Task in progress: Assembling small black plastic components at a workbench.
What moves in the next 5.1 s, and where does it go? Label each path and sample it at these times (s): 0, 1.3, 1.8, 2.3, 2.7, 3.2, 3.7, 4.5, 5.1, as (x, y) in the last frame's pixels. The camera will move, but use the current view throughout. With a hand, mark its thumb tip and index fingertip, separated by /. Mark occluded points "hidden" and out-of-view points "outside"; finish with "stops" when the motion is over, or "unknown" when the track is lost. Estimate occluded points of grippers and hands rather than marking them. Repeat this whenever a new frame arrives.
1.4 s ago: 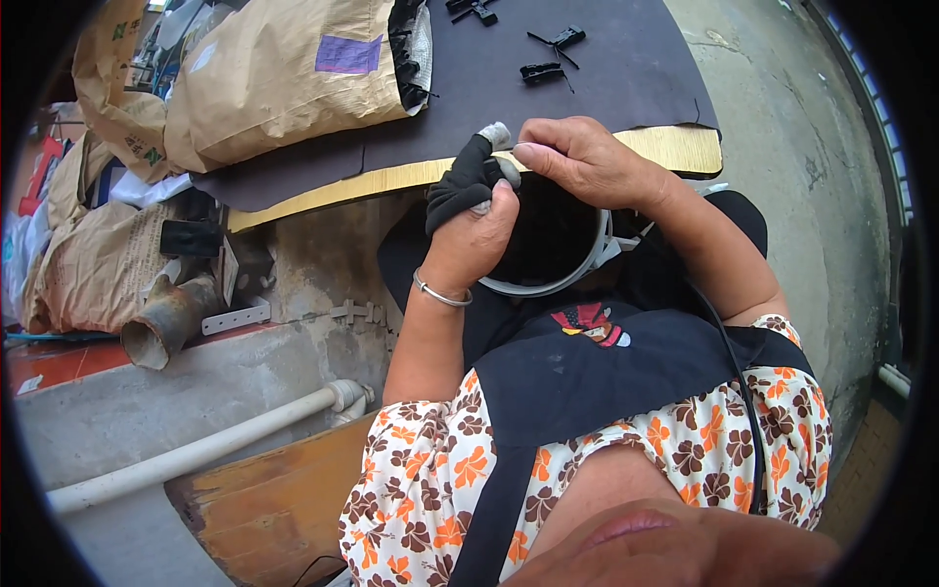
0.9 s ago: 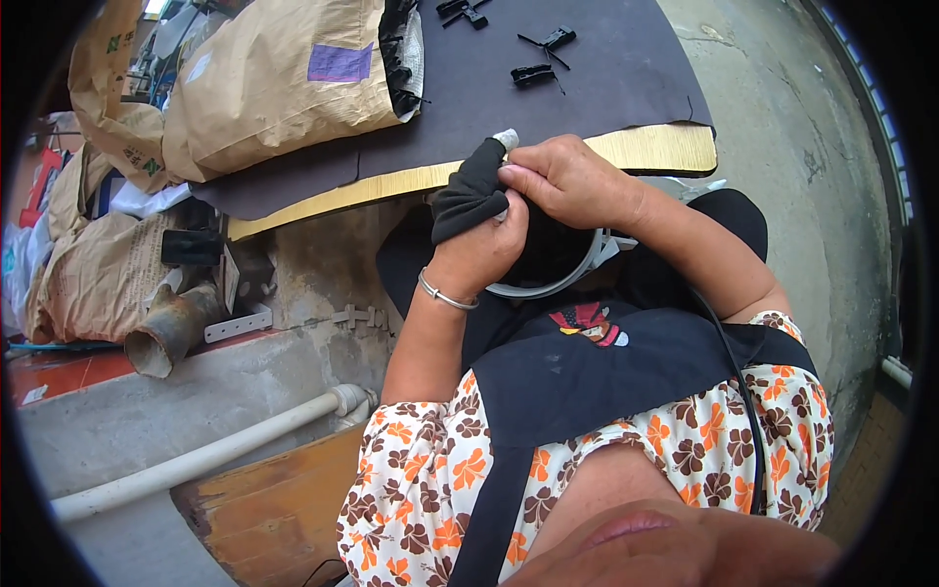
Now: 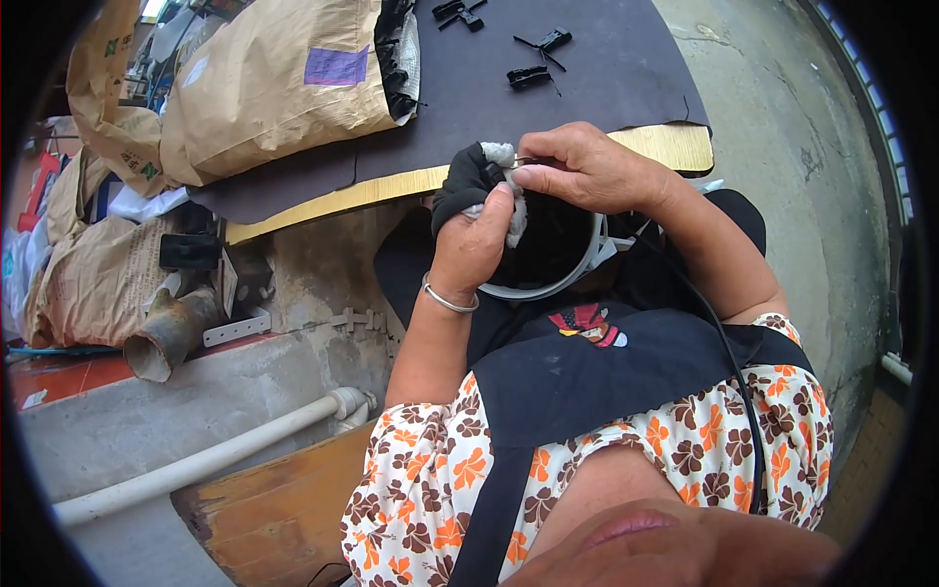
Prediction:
small metal snips: (528, 160) (566, 138) (535, 173) (535, 195) (543, 148) (540, 157) (537, 164) (538, 156) (543, 158)
black plastic clip: (528, 76) (561, 204) (496, 144) hidden hidden hidden (474, 154) hidden hidden
left hand: (506, 185)/(514, 171) (552, 215)/(556, 179) (502, 161)/(503, 142) (514, 174)/(515, 152) (530, 180)/(526, 151) (520, 178)/(513, 145) (484, 168)/(477, 129) (516, 188)/(522, 161) (502, 201)/(506, 182)
right hand: (519, 177)/(536, 172) (547, 159)/(559, 168) (523, 195)/(522, 161) (530, 232)/(530, 190) (524, 158)/(543, 157) (510, 166)/(519, 173) (550, 181)/(545, 169) (522, 173)/(537, 170) (501, 179)/(521, 193)

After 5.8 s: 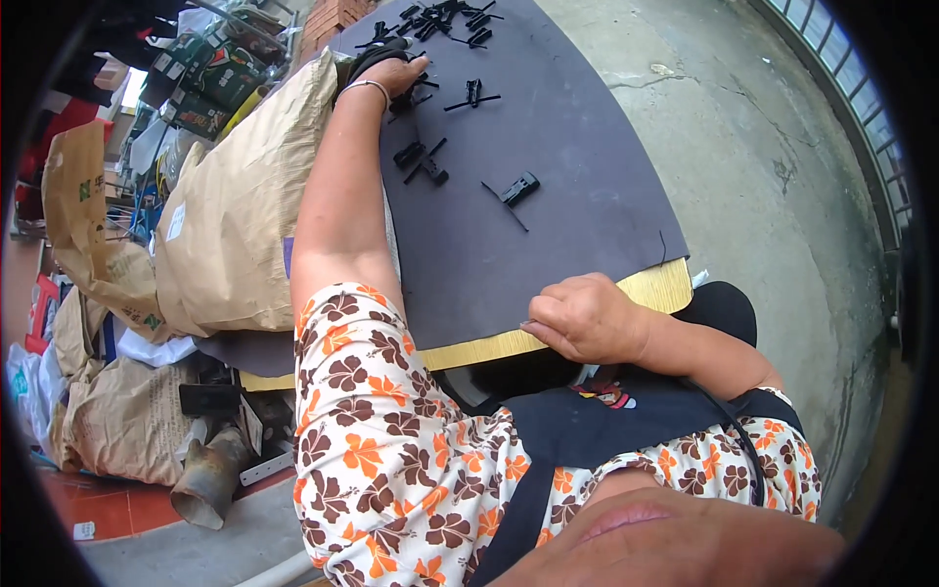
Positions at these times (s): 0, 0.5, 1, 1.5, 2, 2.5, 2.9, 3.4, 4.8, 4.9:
small metal snips: (525, 326) (518, 320) (543, 230) (572, 218) (563, 268) (535, 304) (531, 317) hidden hidden (532, 296)
black plastic clip: (519, 189) (519, 189) (519, 213) (502, 286) (457, 286) (498, 290) hidden hidden hidden hidden
left hand: (431, 58)/(403, 59) (484, 127)/(451, 132) (493, 218)/(487, 194) (443, 277)/(445, 253) (439, 260)/(456, 247) (478, 291)/(482, 264) (524, 349)/(520, 319) (517, 346)/(503, 315) (513, 360)/(505, 338) (498, 359)/(481, 335)
right hand: (529, 329)/(552, 318) (521, 325)/(540, 318) (558, 223)/(565, 210) (568, 233)/(574, 224) (543, 273)/(544, 266) (525, 322)/(525, 295) (513, 335)/(530, 325) (506, 338)/(515, 330) (509, 342)/(524, 330) (521, 310)/(543, 290)

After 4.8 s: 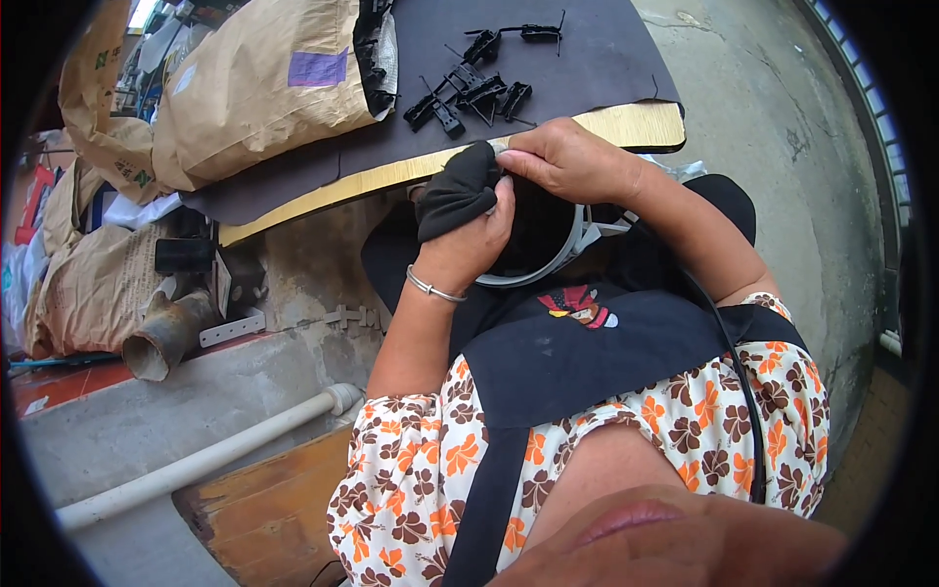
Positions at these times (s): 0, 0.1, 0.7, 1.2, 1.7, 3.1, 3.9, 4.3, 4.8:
small metal snips: hidden (532, 122) (523, 106) (546, 127) (562, 114) hidden (518, 149) stops
black plastic clip: (515, 100) (515, 100) (515, 100) (515, 100) (515, 100) hidden (489, 149) hidden hidden
left hand: (505, 181)/(499, 157) (489, 176)/(475, 145) (233, 337)/(116, 278) (195, 407)/(120, 383) (370, 153)/(327, 110) (509, 165)/(496, 132) (493, 171)/(498, 143) (505, 177)/(512, 154) (507, 184)/(505, 160)
right hand: (503, 159)/(520, 160) (519, 130)/(543, 122) (531, 99)/(544, 93) (544, 127)/(558, 123) (564, 118)/(575, 114) (504, 146)/(519, 158) (511, 161)/(519, 153) (507, 169)/(523, 168) (501, 170)/(515, 179)

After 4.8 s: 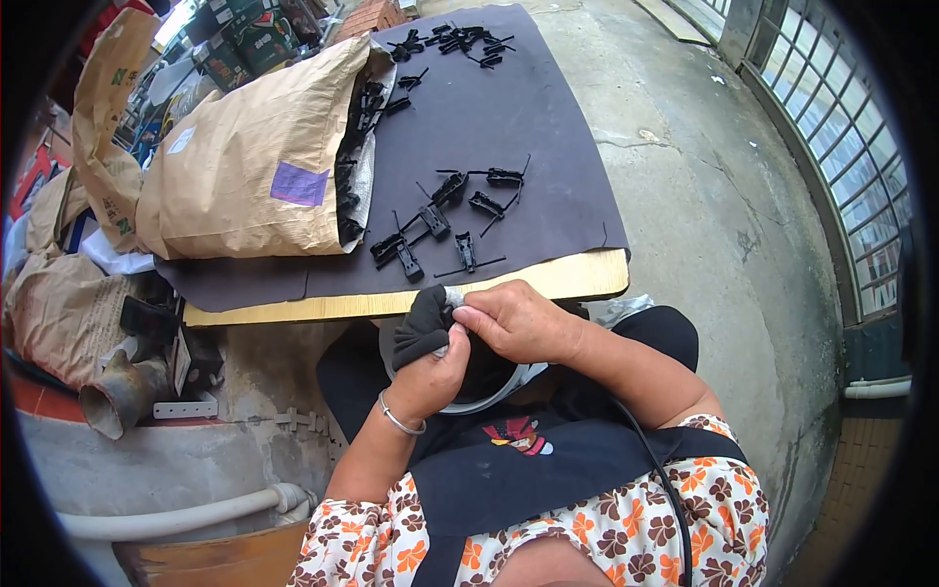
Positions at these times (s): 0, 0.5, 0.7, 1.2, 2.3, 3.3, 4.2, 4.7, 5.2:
small metal snips: (482, 294) (480, 294) (474, 320) (467, 293) (482, 295) (492, 242) (477, 285) (475, 305) (474, 326)
black plastic clip: (408, 263) (408, 263) (408, 263) (408, 263) (408, 263) hidden (430, 278) (443, 290) hidden
black plastic clip: (465, 251) (443, 272) (453, 289) hidden hidden hidden hidden hidden hidden
left hand: (462, 327)/(462, 304) (443, 302)/(424, 271) (459, 306)/(445, 272) (465, 318)/(459, 284) (457, 322)/(459, 293) (423, 265)/(404, 245) (425, 290)/(411, 276) (442, 297)/(434, 266) (456, 323)/(454, 283)
right hand: (457, 316)/(470, 322) (496, 290)/(498, 285) (482, 319)/(482, 313) (467, 305)/(483, 308) (468, 309)/(479, 307) (492, 250)/(491, 234) (467, 287)/(477, 281) (451, 336)/(466, 326) (453, 345)/(470, 325)

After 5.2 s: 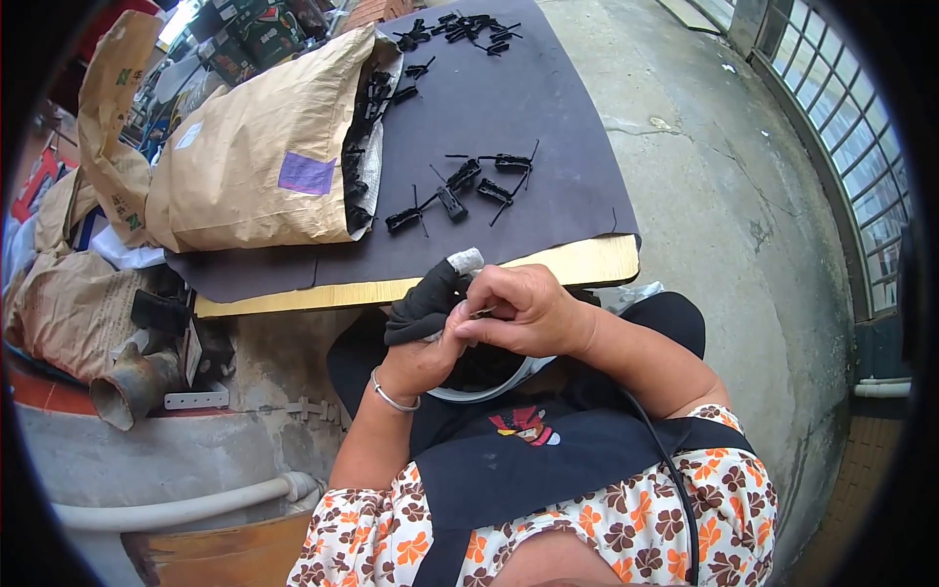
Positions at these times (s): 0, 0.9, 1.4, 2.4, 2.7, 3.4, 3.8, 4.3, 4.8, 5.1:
small metal snips: (481, 313) (485, 294) (487, 286) hidden hidden (479, 319) (477, 299) (474, 273) (478, 284) (481, 290)
black plastic clip: (403, 220) (403, 220) (403, 220) (403, 220) (408, 217) (481, 274) hidden hidden hidden hidden
left hand: (464, 309)/(462, 270) (467, 303)/(464, 265) (433, 287)/(427, 251) (431, 292)/(407, 275) (404, 227)/(397, 205) (466, 300)/(463, 266) (476, 297)/(472, 260) (467, 302)/(465, 273) (464, 302)/(463, 270) (446, 296)/(445, 269)
right hand: (460, 332)/(477, 311) (462, 289)/(477, 295) (482, 294)/(480, 286) (475, 275)/(497, 287) (478, 266)/(495, 276) (470, 318)/(478, 310) (464, 320)/(473, 303) (472, 287)/(489, 289) (461, 290)/(471, 299) (476, 306)/(476, 288)

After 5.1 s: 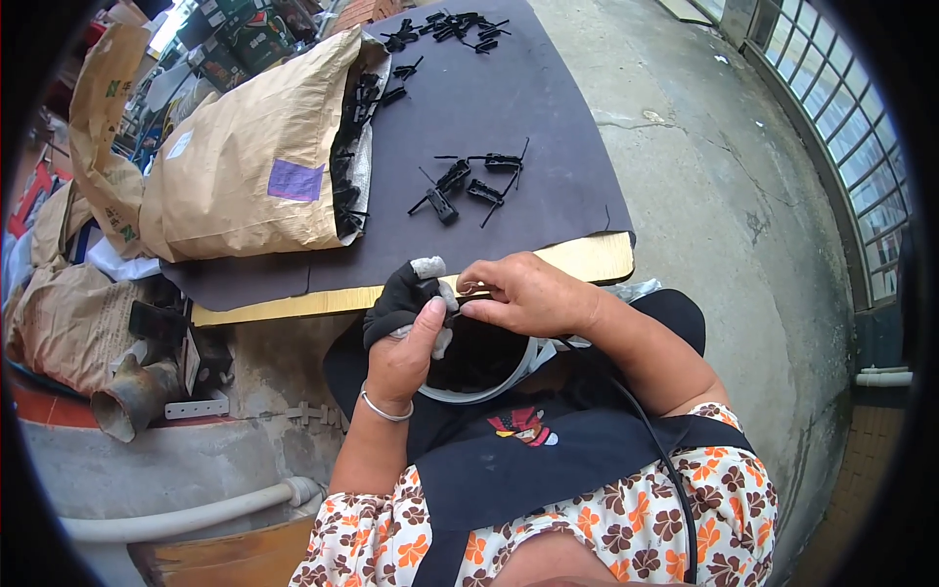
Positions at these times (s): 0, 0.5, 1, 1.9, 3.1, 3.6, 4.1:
small metal snips: (474, 292) (477, 296) hidden hidden (480, 272) (481, 278) (482, 283)
black plastic clip: (442, 207) (442, 207) (442, 207) (442, 209) hidden hidden (428, 271)
left hand: (439, 300)/(437, 272) (453, 306)/(458, 275) (460, 310)/(465, 293) (425, 217)/(428, 182) (470, 303)/(462, 266) (465, 293)/(462, 260) (438, 285)/(435, 250)
right hand: (470, 308)/(469, 289) (474, 305)/(471, 289) (463, 300)/(477, 302) (478, 257)/(500, 266) (464, 285)/(484, 272) (463, 281)/(477, 290) (487, 282)/(488, 275)

